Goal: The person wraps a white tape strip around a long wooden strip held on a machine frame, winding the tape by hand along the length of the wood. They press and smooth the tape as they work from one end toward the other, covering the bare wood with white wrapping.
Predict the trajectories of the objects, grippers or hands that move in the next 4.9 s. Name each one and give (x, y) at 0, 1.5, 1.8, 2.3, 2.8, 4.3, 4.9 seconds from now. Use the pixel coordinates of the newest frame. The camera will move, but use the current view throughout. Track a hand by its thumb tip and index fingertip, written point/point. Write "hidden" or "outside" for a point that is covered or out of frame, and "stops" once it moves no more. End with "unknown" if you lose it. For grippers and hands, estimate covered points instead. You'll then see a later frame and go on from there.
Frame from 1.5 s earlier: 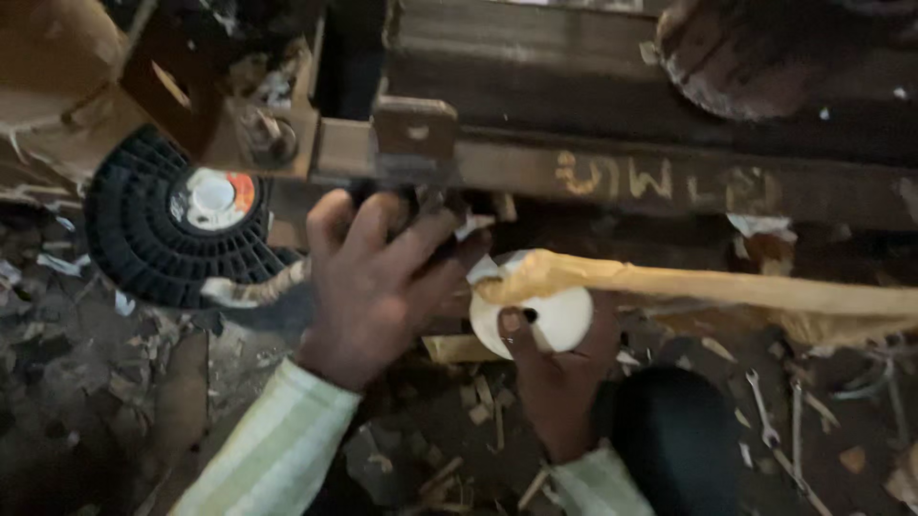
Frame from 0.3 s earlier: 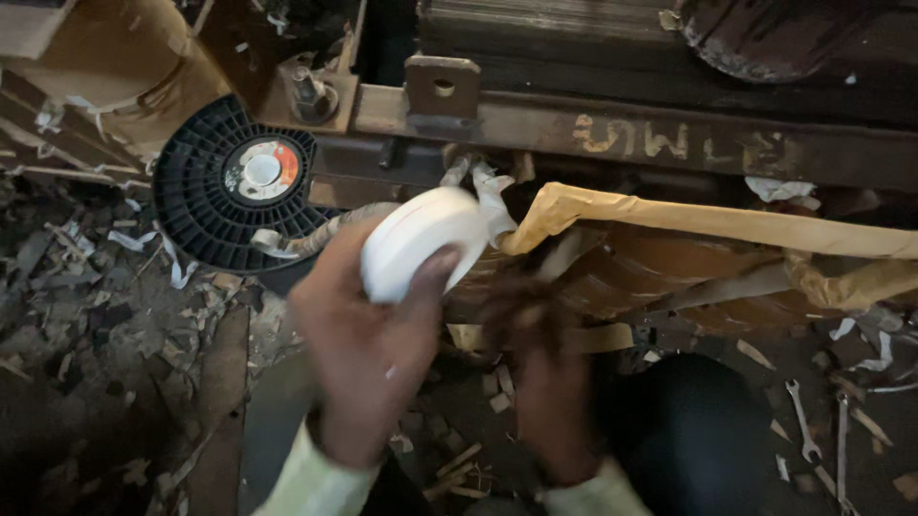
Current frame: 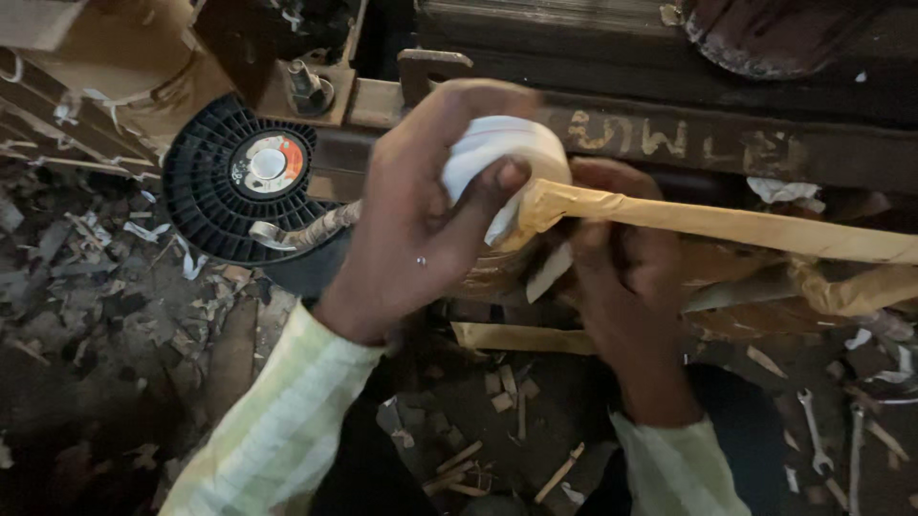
white tape roll: (502, 175) (577, 295) (551, 316) (497, 309) (453, 205) (563, 277) (514, 318)
left hand: (518, 172)/(517, 121) (484, 270)/(470, 210) (512, 306)/(523, 312) (473, 297)/(479, 285) (482, 165)/(458, 160) (465, 271)/(443, 236) (485, 317)/(490, 332)
right hand: (587, 232)/(584, 191) (558, 294)/(621, 246) (566, 329)/(620, 289) (531, 329)/(554, 294) (622, 227)/(596, 197) (553, 288)/(562, 239) (523, 329)/(548, 286)

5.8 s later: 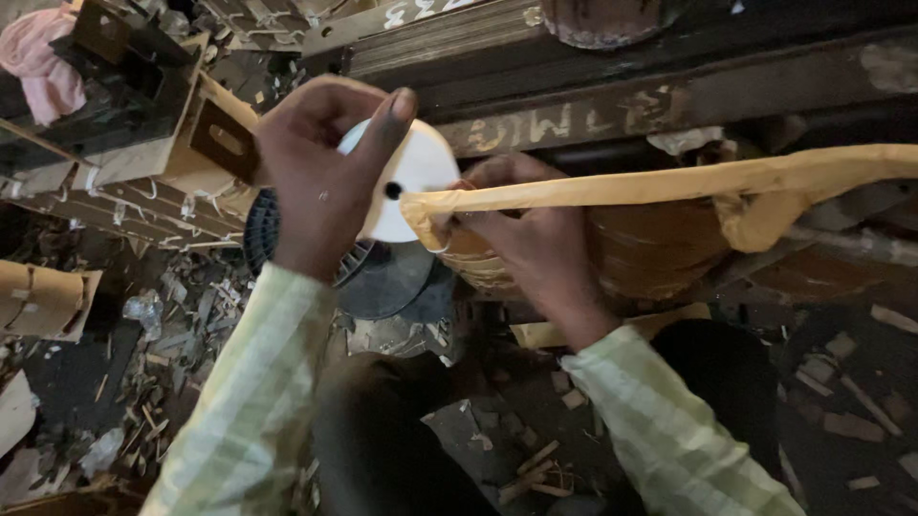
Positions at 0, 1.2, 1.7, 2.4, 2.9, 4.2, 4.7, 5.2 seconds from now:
white tape roll: (397, 182) (511, 252) (447, 311) (354, 233) (428, 145) (500, 260) (482, 281) (365, 266)
left hand: (403, 99)/(392, 111) (438, 243)/(441, 222) (425, 284)/(438, 286) (343, 214)/(330, 184) (460, 87)/(457, 73) (435, 248)/(427, 227) (466, 277)/(461, 266) (356, 250)/(360, 245)
right hand: (451, 204)/(465, 193) (490, 253)/(513, 206) (482, 302)/(499, 270) (511, 229)/(493, 220) (453, 199)/(494, 174) (482, 247)/(497, 201) (483, 268)/(508, 212) (453, 298)/(444, 258)

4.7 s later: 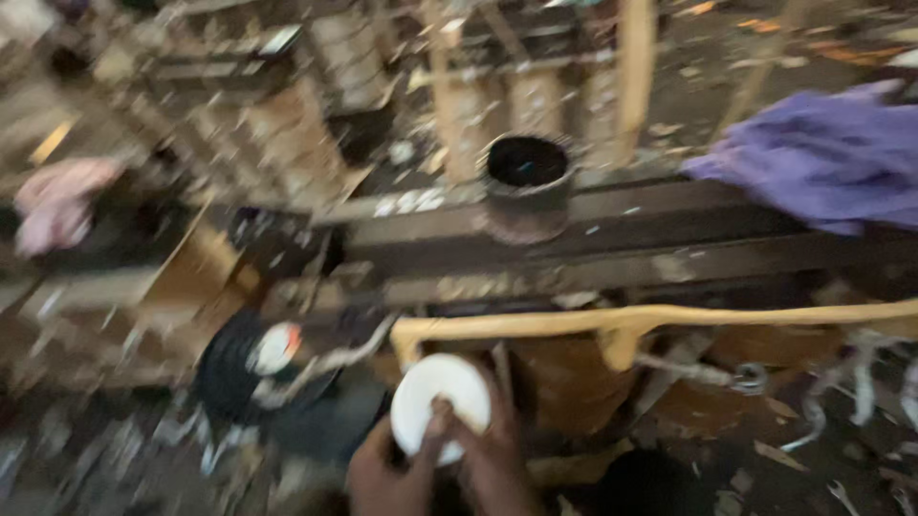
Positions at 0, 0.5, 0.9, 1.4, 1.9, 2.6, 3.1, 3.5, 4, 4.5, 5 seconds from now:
white tape roll: (440, 407) (349, 389) (369, 305) (455, 316) (454, 371) (445, 400) (340, 366) (375, 278) (448, 298) (464, 354) (469, 367)
left hand: (428, 403)/(423, 395) (346, 374)/(347, 372) (384, 270)/(373, 258) (390, 231)/(404, 237) (401, 362)/(403, 346) (390, 390)/(401, 390) (339, 338)/(331, 326) (401, 255)/(387, 240) (432, 215)/(418, 213) (410, 347)/(404, 334) (419, 347)/(416, 331)
right hand: (443, 394)/(461, 351) (417, 420)/(409, 388) (479, 325)/(455, 314) (456, 339)/(496, 288) (460, 356)/(456, 339) (447, 383)/(452, 363) (425, 406)/(428, 377) (473, 306)/(456, 287) (454, 307)/(489, 266) (484, 333)/(463, 337) (484, 342)/(460, 357)

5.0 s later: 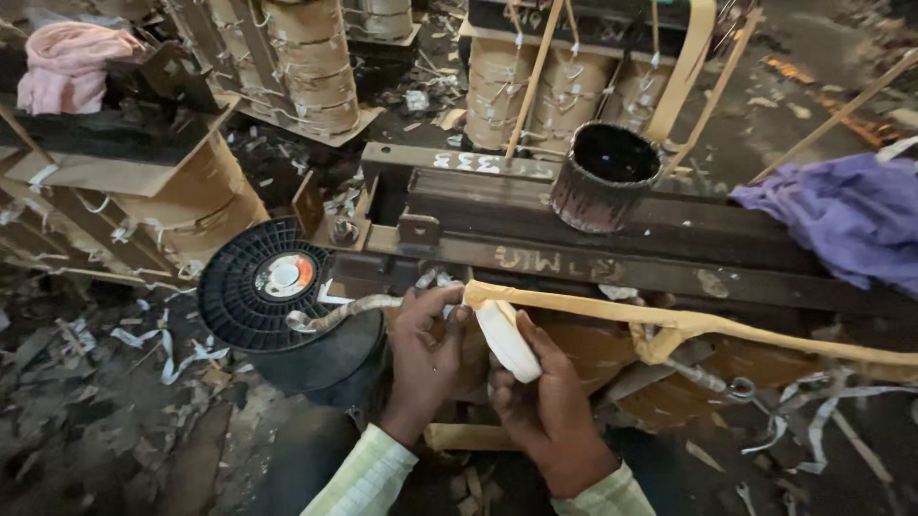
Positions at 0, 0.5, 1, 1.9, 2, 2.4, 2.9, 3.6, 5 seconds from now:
white tape roll: (508, 340) (472, 370) (422, 273) (505, 246) (514, 254) (507, 328) (499, 346) (451, 318) (527, 282)
left hand: (465, 312)/(463, 296) (464, 346)/(455, 348) (435, 243)/(416, 231) (546, 184)/(516, 184) (521, 177)/(497, 175) (468, 303)/(469, 278) (466, 294)/(466, 277) (467, 303)/(435, 289) (473, 305)/(485, 278)
right hand: (528, 320)/(501, 328) (501, 364)/(465, 364) (499, 373)/(482, 368) (525, 265)/(557, 221) (520, 285)/(559, 241) (527, 327)/(506, 319) (520, 344)/(497, 332) (475, 352)/(427, 337) (518, 315)/(521, 304)

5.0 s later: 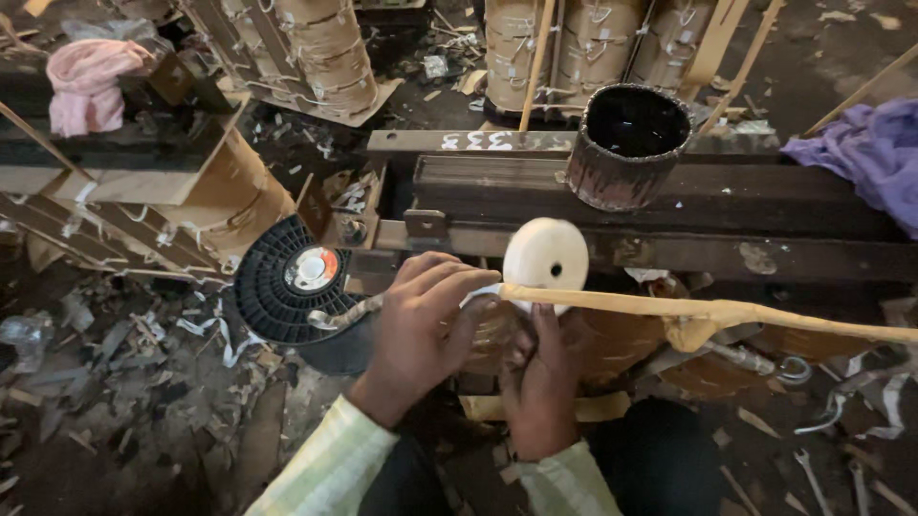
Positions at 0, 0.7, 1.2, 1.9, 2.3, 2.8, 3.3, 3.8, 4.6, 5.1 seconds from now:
white tape roll: (546, 267) (512, 334) (490, 366) (474, 348) (550, 233) (547, 236) (539, 317) (505, 336) (506, 356) (514, 367)
left hand: (483, 303)/(493, 275) (489, 304)/(498, 284) (518, 375)/(470, 332) (492, 360)/(465, 320) (573, 236)/(571, 200) (587, 183)/(550, 159) (493, 303)/(513, 282) (494, 307)/(510, 288) (530, 387)/(495, 384) (514, 367)/(489, 365)
right hand: (537, 303)/(541, 290) (536, 310)/(510, 314) (516, 363)/(475, 336) (478, 410)/(477, 334) (585, 284)/(563, 270) (568, 264)/(573, 229) (547, 326)/(539, 312) (530, 323)/(494, 330) (508, 389)/(494, 357) (530, 369)/(520, 345)

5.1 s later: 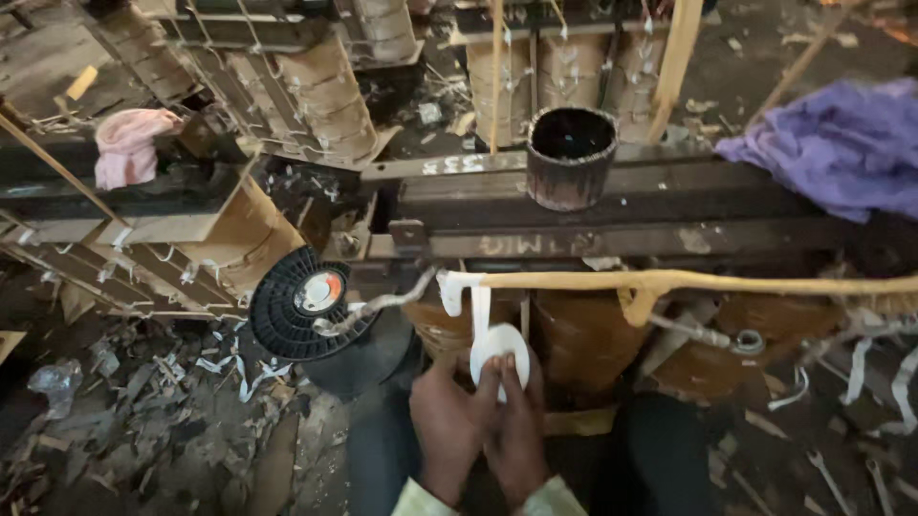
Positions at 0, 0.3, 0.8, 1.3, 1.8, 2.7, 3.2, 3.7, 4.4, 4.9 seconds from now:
white tape roll: (499, 361) (497, 366) (532, 362) (472, 363) (488, 296) (544, 288) (501, 325) (497, 344) (541, 222) (541, 273)
left hand: (495, 356)/(474, 358) (510, 374)/(486, 360) (514, 381)/(498, 367) (483, 377)/(460, 353) (486, 314)/(467, 268) (573, 234)/(572, 196) (476, 297)/(492, 272) (477, 302)/(466, 266) (567, 231)/(542, 198) (576, 205)/(563, 191)
right hand: (515, 364)/(507, 345) (501, 391)/(493, 366) (542, 368)/(551, 340) (487, 395)/(472, 365) (500, 346)/(469, 321) (527, 314)/(580, 277) (526, 304)/(498, 302) (503, 346)/(479, 332) (576, 297)/(542, 268) (544, 286)/(555, 270)

